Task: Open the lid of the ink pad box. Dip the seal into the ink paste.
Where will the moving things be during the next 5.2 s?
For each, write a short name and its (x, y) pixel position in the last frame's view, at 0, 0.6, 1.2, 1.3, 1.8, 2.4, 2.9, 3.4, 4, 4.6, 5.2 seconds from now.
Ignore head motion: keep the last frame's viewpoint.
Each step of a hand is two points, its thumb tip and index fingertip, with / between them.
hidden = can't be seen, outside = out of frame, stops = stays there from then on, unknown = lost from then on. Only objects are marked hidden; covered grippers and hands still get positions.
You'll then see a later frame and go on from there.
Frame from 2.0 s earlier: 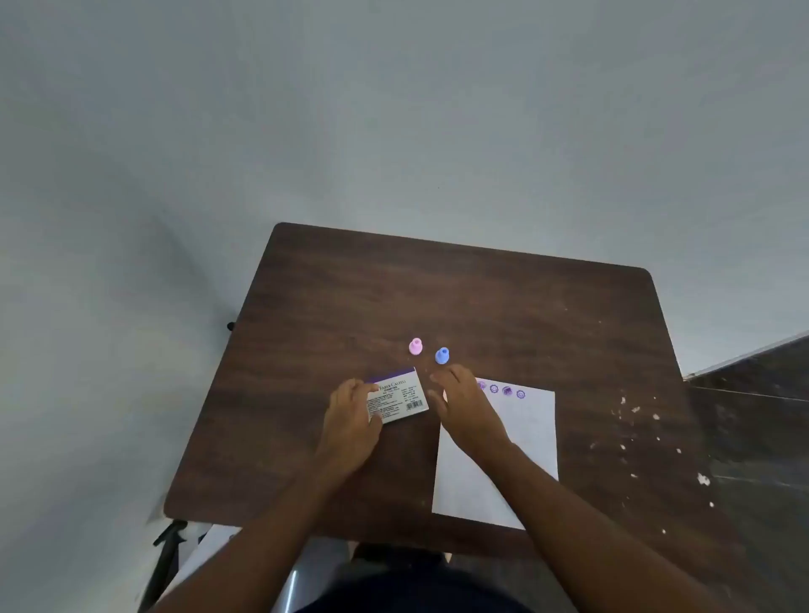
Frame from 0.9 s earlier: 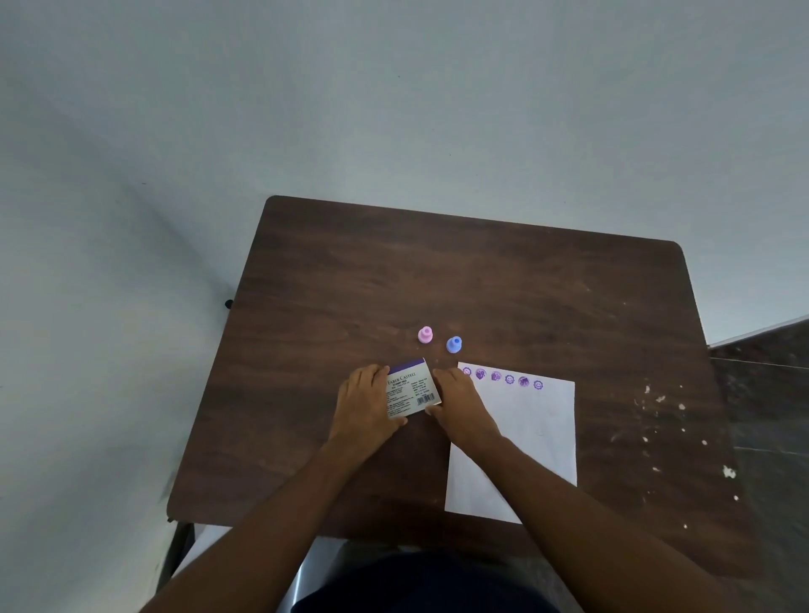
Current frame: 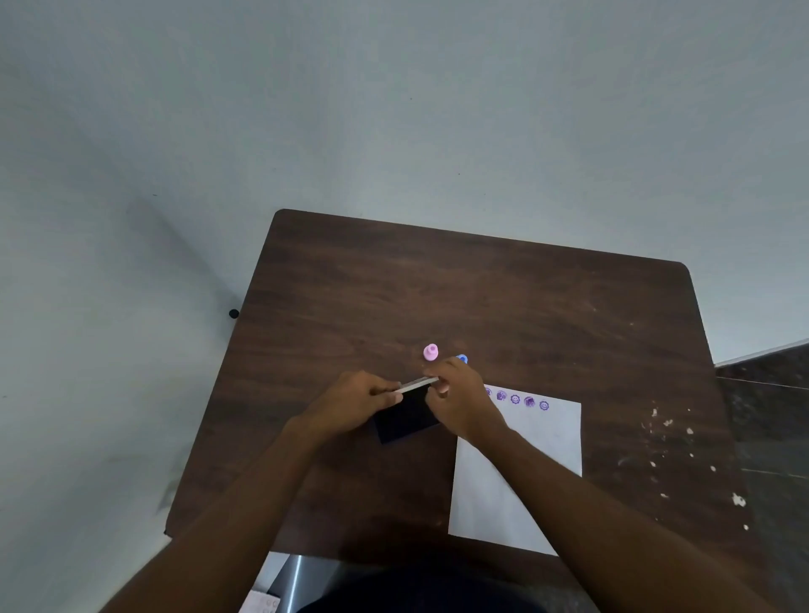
ink pad box with hinged white lid: (407, 403) (388, 395) (381, 397) (381, 397) (393, 391) stops
left hand: (399, 394)/(400, 381) (368, 357)/(364, 353) (366, 356)/(366, 349) (367, 354)/(366, 347) (413, 351)/(413, 352) (440, 361)/(437, 369) (438, 363)/(435, 367) (452, 365)/(444, 352) (464, 366)/(460, 349) stops
right hand: (432, 387)/(428, 373) (404, 366)/(409, 340) (392, 375)/(396, 349) (395, 368)/(395, 347) (427, 356)/(437, 355) (450, 366)/(458, 352) (452, 364)/(460, 348) (455, 357)/(460, 357) (465, 358)/(459, 355) (473, 353)/(464, 353) (484, 357)/(473, 351)

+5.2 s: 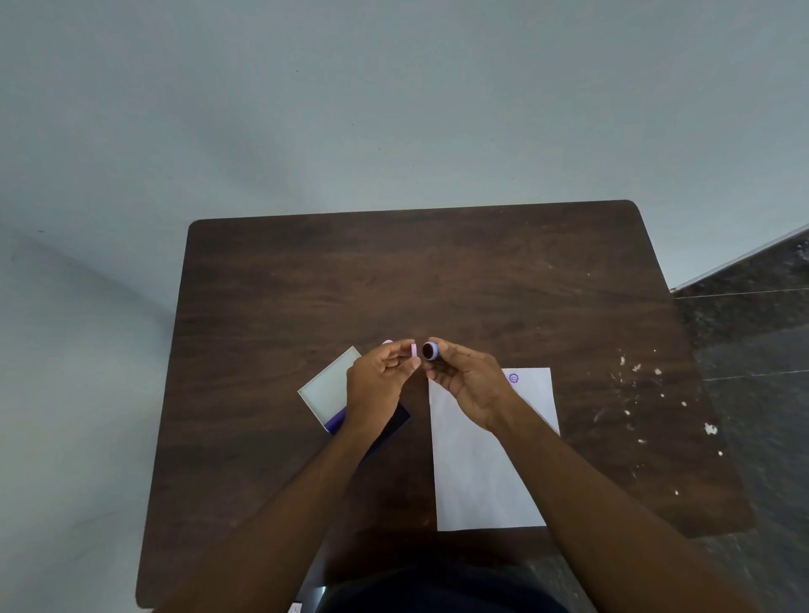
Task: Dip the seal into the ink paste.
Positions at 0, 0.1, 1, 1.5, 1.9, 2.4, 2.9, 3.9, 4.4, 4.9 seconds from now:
small blue seal stamp: (431, 350) (436, 349) (441, 344) (435, 347) (432, 348) (426, 351) (415, 361) (408, 374) (383, 397) (383, 409)
round pink stamp cap: (413, 350) (408, 351) (408, 374) stops
left hand: (416, 359)/(410, 342) (411, 352)/(407, 346) (398, 373)/(391, 376) (398, 357)/(395, 352) (404, 360)/(401, 352) (423, 364)/(412, 348) (425, 368)/(405, 351) (412, 383)/(396, 366) (385, 407)/(373, 386) (370, 448)/(334, 415)
right hand: (440, 346)/(428, 343) (445, 345)/(431, 343) (446, 338)/(424, 339) (442, 338)/(418, 342) (439, 341)/(416, 346) (436, 346)/(414, 345) (425, 362)/(403, 352) (414, 366)/(395, 370) (392, 394)/(371, 396) (379, 406)/(384, 406)

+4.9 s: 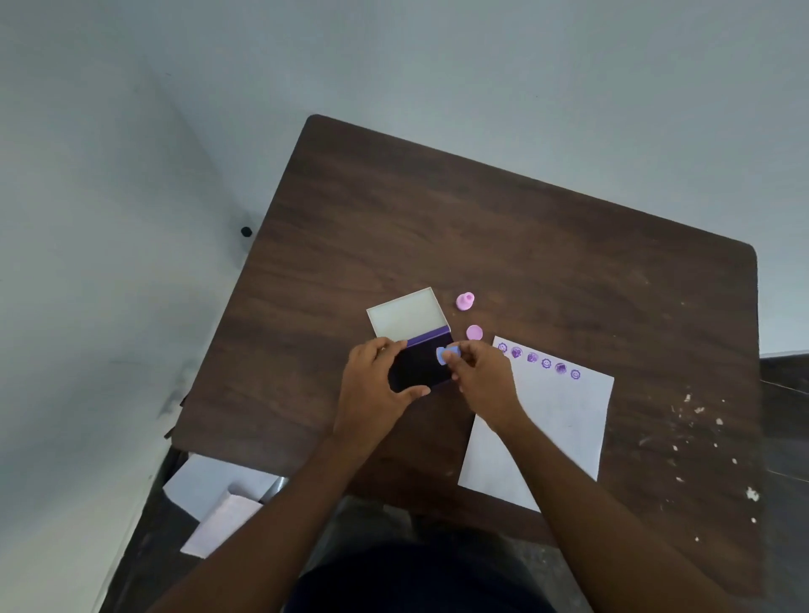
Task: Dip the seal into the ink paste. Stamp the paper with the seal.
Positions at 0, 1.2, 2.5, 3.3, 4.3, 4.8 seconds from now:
small blue seal stamp: (447, 354) (426, 360) (426, 360) (572, 383) (607, 376) (598, 381)
left hand: (426, 385)/(399, 343) (432, 380)/(409, 337) (431, 379)/(411, 339) (513, 390)/(501, 361) (588, 384)/(576, 364) (584, 383)/(575, 364)
right hand: (447, 350)/(448, 352) (418, 375)/(430, 353) (415, 377)/(424, 355) (575, 385)/(564, 376) (600, 377)/(609, 378) (591, 384)/(600, 386)

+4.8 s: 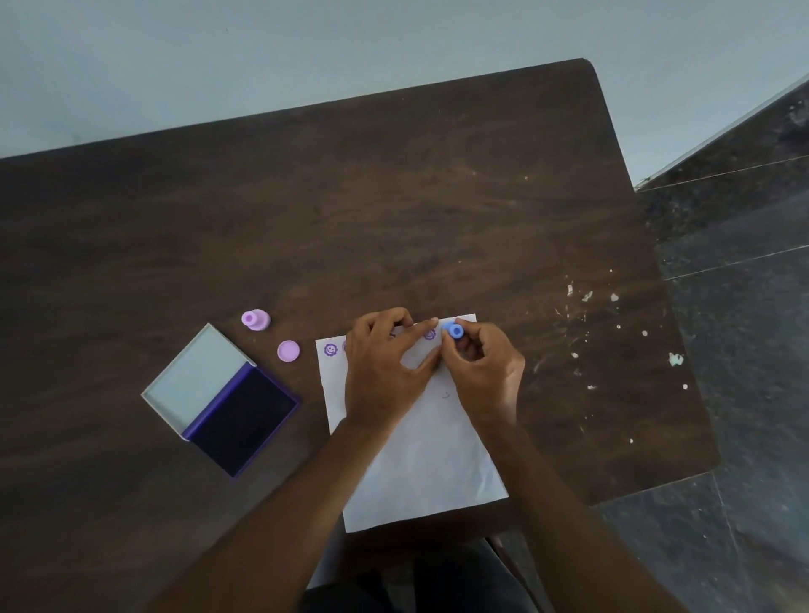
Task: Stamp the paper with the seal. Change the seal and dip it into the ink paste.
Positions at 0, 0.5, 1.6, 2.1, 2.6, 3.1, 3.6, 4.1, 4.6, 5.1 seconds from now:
small blue seal stamp: (454, 330) (453, 330) (452, 329) (464, 325) (472, 335) (411, 357) (392, 361) (395, 362) (392, 368) (384, 374)
round pink stamp cap: (288, 350) (288, 350) (288, 350) (288, 350) (288, 350) (288, 350) (290, 350) (277, 356) (306, 368) (320, 378)
left hand: (438, 342)/(425, 321) (438, 343)/(424, 321) (440, 345)/(424, 321) (439, 345)/(426, 321) (429, 348)/(419, 323) (294, 390)/(283, 374) (297, 361)/(281, 340) (280, 348)/(279, 343) (321, 366)/(316, 355) (340, 382)/(339, 362)
right hand: (447, 338)/(460, 334) (445, 337)/(457, 335) (445, 331)/(454, 331) (458, 326)/(463, 324) (478, 331)/(462, 337) (415, 351)/(398, 358) (398, 355)/(374, 360) (401, 357)/(375, 360) (397, 363)/(370, 365) (390, 368)/(364, 372)

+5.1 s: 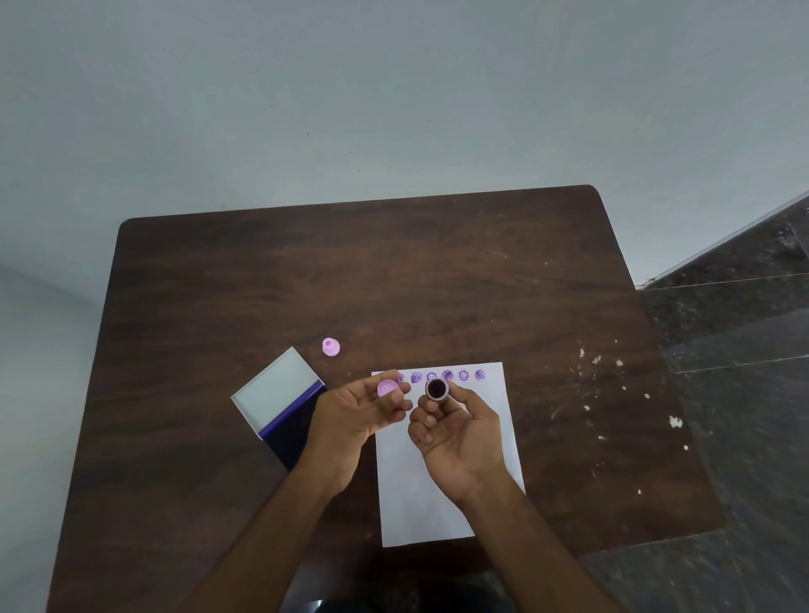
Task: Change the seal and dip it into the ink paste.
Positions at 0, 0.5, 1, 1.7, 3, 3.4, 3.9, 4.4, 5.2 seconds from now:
small blue seal stamp: (437, 389) (434, 389) (421, 387) (412, 387) (350, 359) (352, 359) hidden hidden hidden
small pink seal stamp: (330, 346) (330, 346) (330, 346) (330, 346) (330, 346) (330, 346) (324, 347) (318, 348) (306, 366)
round pink stamp cap: (388, 388) (396, 387) (414, 389) (403, 389) hidden hidden hidden hidden hidden
round blue stamp cap: hidden hidden hidden hidden hidden hidden hidden (301, 350) (291, 368)
left hand: (405, 391)/(403, 378) (396, 382)/(403, 366) (417, 395)/(404, 367) (414, 392)/(400, 358) (302, 416)/(294, 390) (302, 396)/(292, 374) (295, 380)/(288, 358) (290, 364)/(285, 336) (293, 380)/(286, 353)
right hand: (443, 385)/(423, 386) (441, 385)/(419, 386) (426, 380)/(409, 382) (417, 381)/(402, 388) (339, 359)/(351, 353) (341, 358)/(355, 346) (314, 342)/(320, 328) (301, 353)/(304, 345) (304, 364)/(298, 354)

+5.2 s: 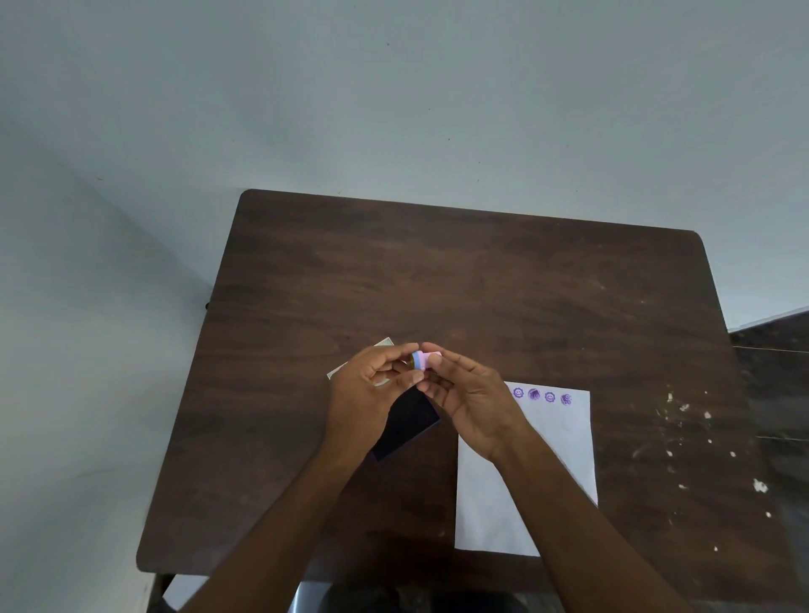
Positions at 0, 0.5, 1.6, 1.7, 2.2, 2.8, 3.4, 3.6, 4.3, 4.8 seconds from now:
small pink seal stamp: (429, 360) (428, 366) (422, 373) (423, 374) (415, 392) (398, 416) stops
round blue stamp cap: (417, 360) (414, 367) (371, 382) (369, 385) (347, 423) hidden hidden hidden hidden hidden
left hand: (418, 372)/(416, 345) (416, 377)/(412, 350) (375, 392)/(373, 367) (373, 393)/(374, 371) (343, 406)/(362, 401) (402, 445)/(367, 385) (397, 438)/(366, 385) stops
right hand: (433, 359)/(422, 348) (431, 366)/(421, 358) (429, 377)/(415, 369) (429, 378)/(416, 370) (423, 394)/(414, 383) (389, 416)/(401, 407) (388, 417)/(399, 404) (389, 423)/(392, 413) stops

